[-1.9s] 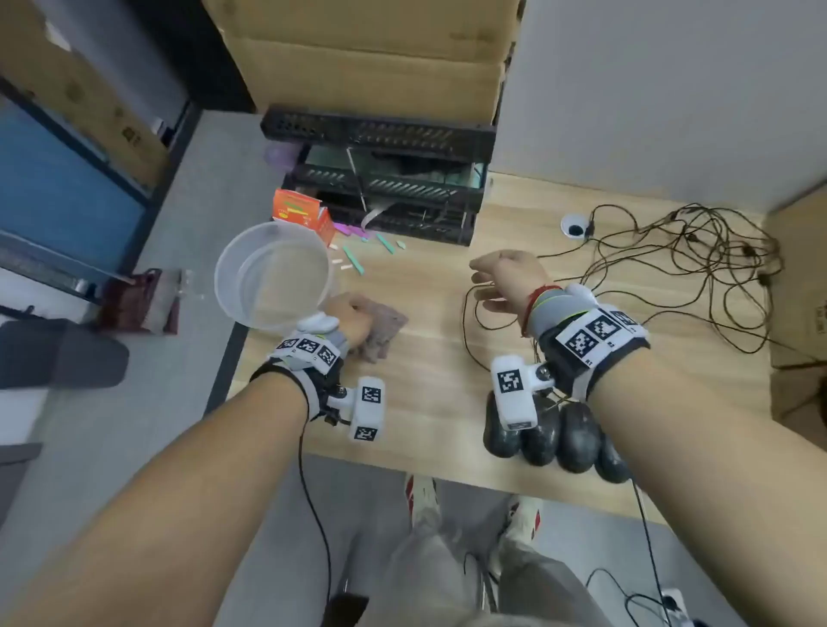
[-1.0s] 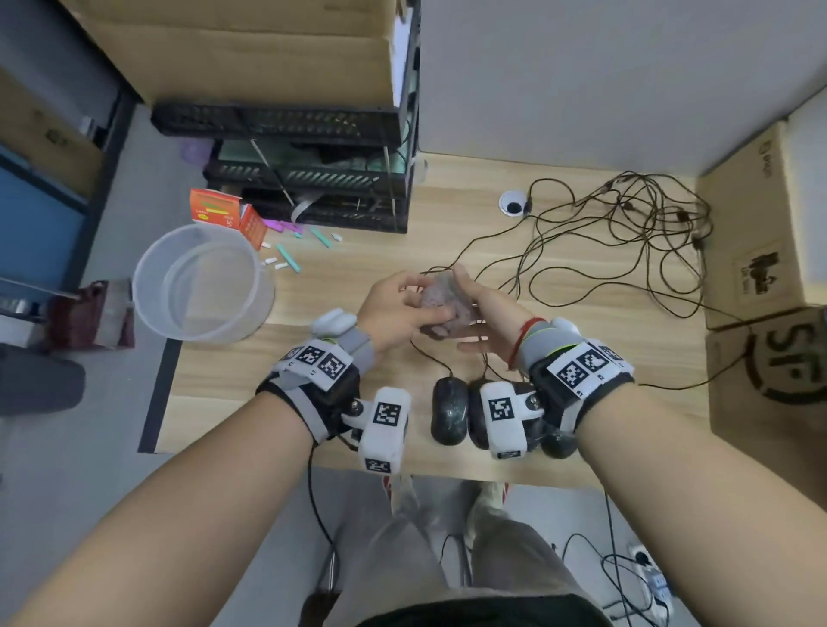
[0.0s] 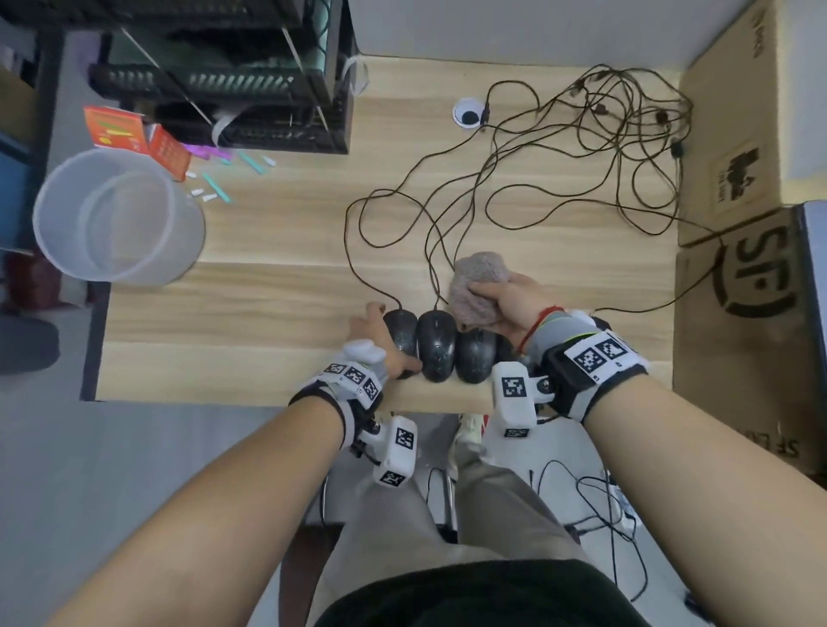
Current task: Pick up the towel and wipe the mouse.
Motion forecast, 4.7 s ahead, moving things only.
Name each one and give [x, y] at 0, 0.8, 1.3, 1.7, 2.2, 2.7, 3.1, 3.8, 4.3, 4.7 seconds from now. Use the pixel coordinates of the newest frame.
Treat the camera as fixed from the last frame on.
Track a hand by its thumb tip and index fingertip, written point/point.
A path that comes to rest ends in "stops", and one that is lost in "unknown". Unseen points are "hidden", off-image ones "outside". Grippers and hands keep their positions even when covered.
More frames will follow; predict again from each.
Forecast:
small gray-mauve towel: [476, 287] [451, 275] [455, 233] [424, 193] [405, 211] [393, 235] [400, 214] [431, 167] [445, 153] [435, 151]
black wired mouse: [402, 339] [411, 296] [404, 245] [412, 253] [384, 224] [381, 211] [380, 209] [399, 230] [414, 237] [406, 232]
left hand: [427, 366]/[381, 310] [435, 324]/[427, 313] [388, 198]/[414, 223] [397, 194]/[403, 208] [377, 171]/[409, 197] [367, 172]/[410, 210] [365, 162]/[407, 196] [400, 163]/[404, 177] [413, 165]/[418, 190] [400, 141]/[424, 182]
right hand: [468, 289]/[469, 280] [439, 284]/[438, 277] [456, 200]/[433, 216] [412, 203]/[422, 198] [395, 235]/[416, 224] [391, 277]/[409, 258] [399, 248]/[425, 234] [422, 177]/[449, 174] [438, 146]/[462, 144] [421, 136]/[432, 138]

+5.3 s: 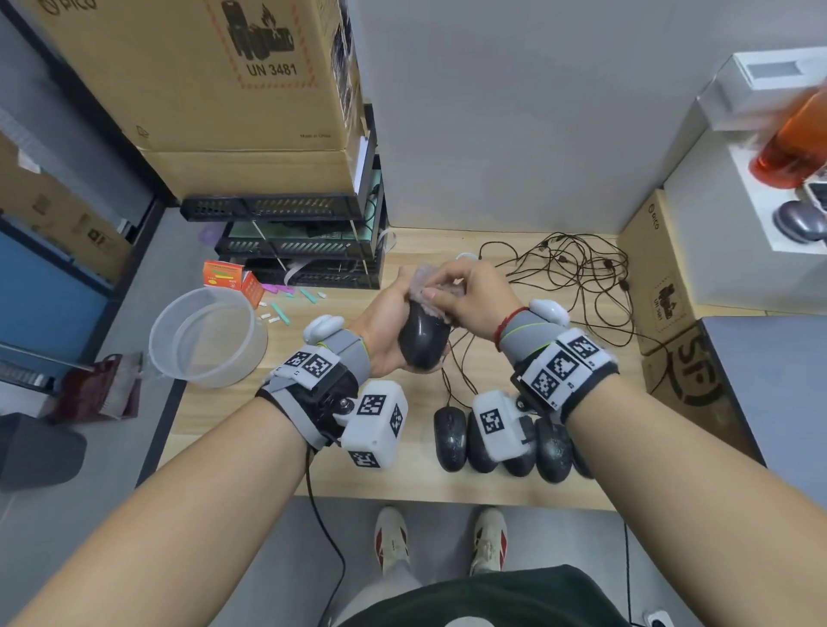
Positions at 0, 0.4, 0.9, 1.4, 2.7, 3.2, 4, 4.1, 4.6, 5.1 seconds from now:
small gray-mauve towel: [429, 287] [425, 292] [424, 297] [439, 281] [453, 277] [444, 274] [419, 313] [429, 268] [443, 267] [458, 266]
black wired mouse: [424, 332] [421, 325] [417, 316] [422, 319] [428, 307] [427, 312] [420, 303] [428, 317] [437, 316] [440, 316]
left hand: [402, 265]/[460, 302] [405, 262]/[454, 302] [398, 257]/[452, 302] [405, 251]/[462, 297] [409, 259]/[455, 281] [425, 270]/[444, 281] [400, 249]/[425, 270] [401, 250]/[438, 275] [404, 234]/[458, 277] [439, 237]/[467, 282]
right hand: [420, 293]/[425, 289] [414, 301]/[419, 293] [414, 307]/[420, 297] [427, 288]/[437, 288] [442, 275]/[455, 274] [429, 278]/[438, 269] [409, 324]/[413, 313] [417, 283]/[424, 275] [428, 268]/[436, 260] [433, 260]/[442, 257]

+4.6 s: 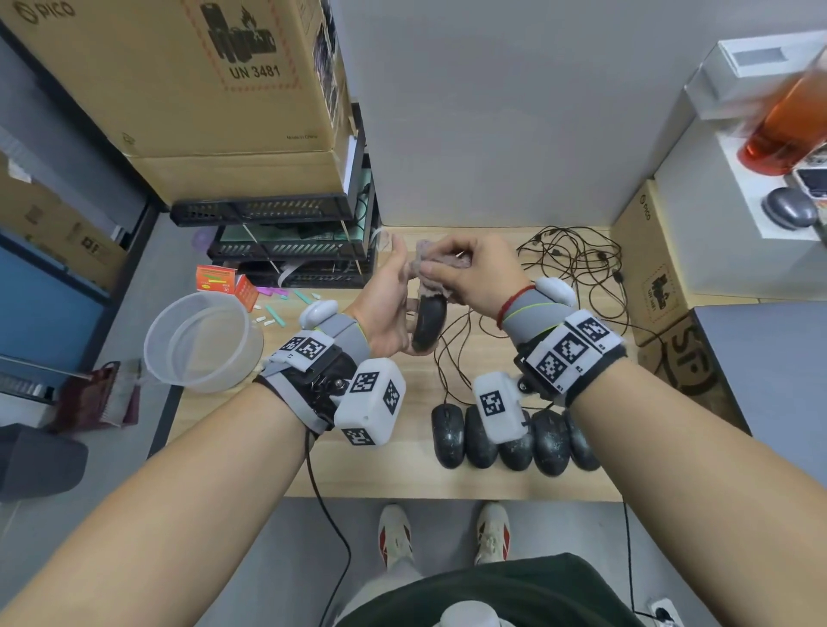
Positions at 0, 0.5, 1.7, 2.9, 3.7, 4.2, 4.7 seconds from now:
small gray-mauve towel: [433, 265] [448, 264] [442, 277] [434, 290] [439, 293] [433, 298] [429, 315]
black wired mouse: [429, 314] [432, 314] [419, 300] [414, 304] [407, 302] [400, 301] [409, 273]
left hand: [393, 233]/[449, 274] [428, 236]/[459, 279] [412, 252]/[438, 274] [409, 252]/[437, 282] [413, 239]/[448, 278] [431, 230]/[446, 271] [396, 215]/[453, 274]
right hand: [418, 267]/[426, 258] [423, 259]/[432, 255] [440, 279]/[449, 268] [430, 298]/[447, 289] [426, 299]/[428, 279] [413, 300]/[423, 286] [412, 311]/[419, 299]

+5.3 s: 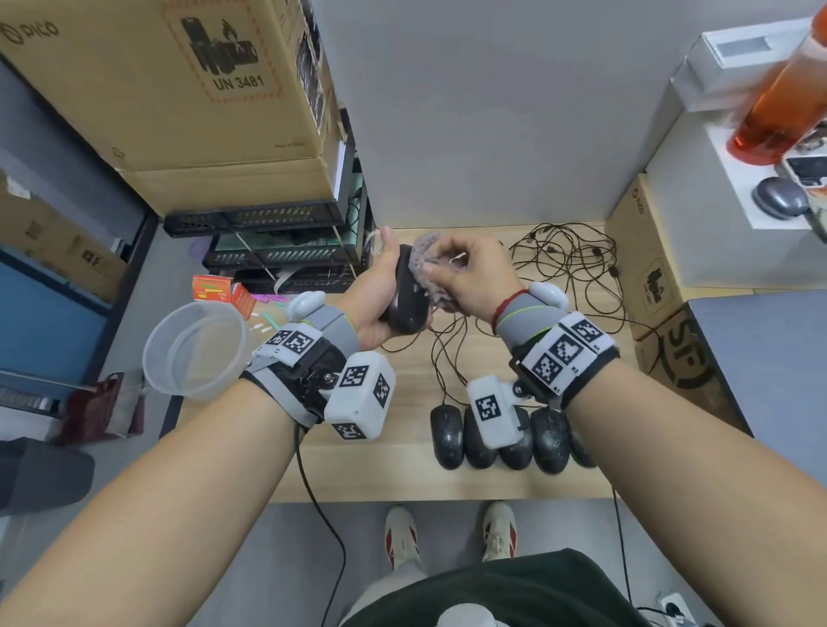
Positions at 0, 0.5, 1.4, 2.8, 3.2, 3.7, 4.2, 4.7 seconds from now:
small gray-mauve towel: [429, 269] [407, 289] [423, 274] [548, 291] [451, 273] [443, 294] [510, 302] [447, 282]
black wired mouse: [408, 292] [399, 279] [406, 306] [344, 286] [393, 288] [402, 283] [334, 246] [400, 296]
left hand: [386, 225]/[441, 272] [388, 225]/[447, 284] [396, 226]/[449, 277] [374, 237]/[371, 258] [415, 235]/[419, 261] [418, 232]/[427, 273] [336, 190]/[361, 226] [420, 246]/[422, 274]
right hand: [422, 267]/[430, 261] [400, 302]/[410, 292] [412, 287]/[427, 274] [554, 293]/[548, 293] [446, 269]/[451, 272] [432, 293]/[435, 296] [513, 300]/[514, 305] [441, 287]/[445, 288]

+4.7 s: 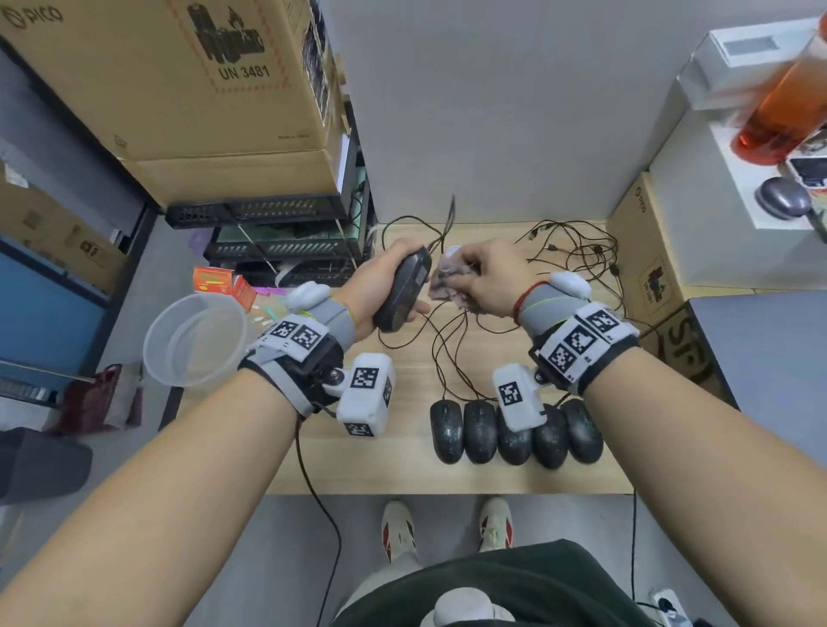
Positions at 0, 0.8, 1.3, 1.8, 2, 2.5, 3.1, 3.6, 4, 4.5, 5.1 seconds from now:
small gray-mauve towel: [450, 277] [443, 306] [536, 294] [459, 250] [450, 268] [514, 287] [461, 249] [445, 271] [524, 303] [467, 281] [458, 325]
black wired mouse: [403, 290] [407, 272] [338, 252] [406, 270] [409, 262] [361, 244] [404, 271] [409, 266] [337, 239] [396, 288] [410, 264]
left hand: [424, 240]/[426, 268] [423, 221]/[423, 258] [344, 200]/[354, 229] [423, 220]/[429, 252] [419, 208]/[439, 240] [365, 188]/[377, 219] [419, 221]/[421, 251] [418, 212]/[423, 249] [338, 187]/[356, 220] [416, 240]/[409, 268] [420, 211]/[422, 246]
right hand: [444, 281]/[448, 282] [438, 298]/[442, 303] [545, 288]/[537, 294] [450, 243]/[454, 243] [443, 265]/[444, 267] [513, 284]/[511, 286] [452, 240]/[458, 242] [438, 268]/[435, 265] [524, 300]/[519, 307] [462, 261]/[460, 262] [440, 318]/[454, 323]

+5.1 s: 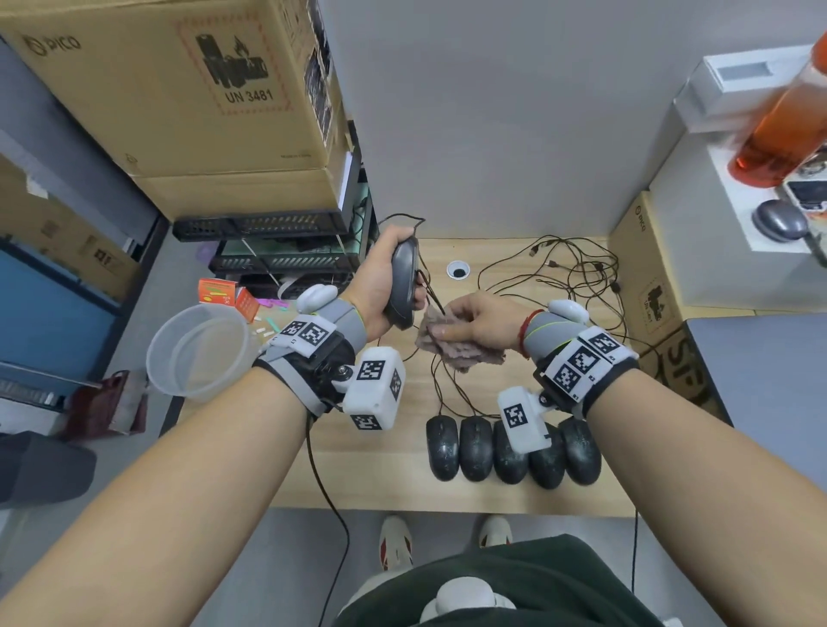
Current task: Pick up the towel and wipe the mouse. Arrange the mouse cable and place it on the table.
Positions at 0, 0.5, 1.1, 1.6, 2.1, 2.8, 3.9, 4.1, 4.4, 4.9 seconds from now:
small gray-mauve towel: [452, 341] [473, 345] [415, 319] [376, 336] [373, 390] [367, 417] stops
black wired mouse: [403, 282] [403, 280] [379, 316] [357, 288] [335, 322] [360, 282] [383, 202] [386, 202] [394, 208] [386, 201]
left hand: [413, 230]/[415, 265] [411, 226]/[420, 255] [376, 295]/[390, 299] [356, 287]/[342, 283] [336, 298]/[326, 299] [403, 278]/[391, 244] [398, 170]/[397, 184] [397, 186]/[395, 190] [391, 188]/[408, 200] [386, 179]/[404, 193]
right hand: [434, 334]/[448, 339] [452, 329]/[463, 335] [411, 310]/[410, 286] [363, 324]/[359, 312] [366, 379]/[361, 368] [405, 238]/[403, 220] [426, 194]/[408, 229] [398, 200]/[391, 231] [402, 198]/[400, 232] [407, 211]/[413, 265]

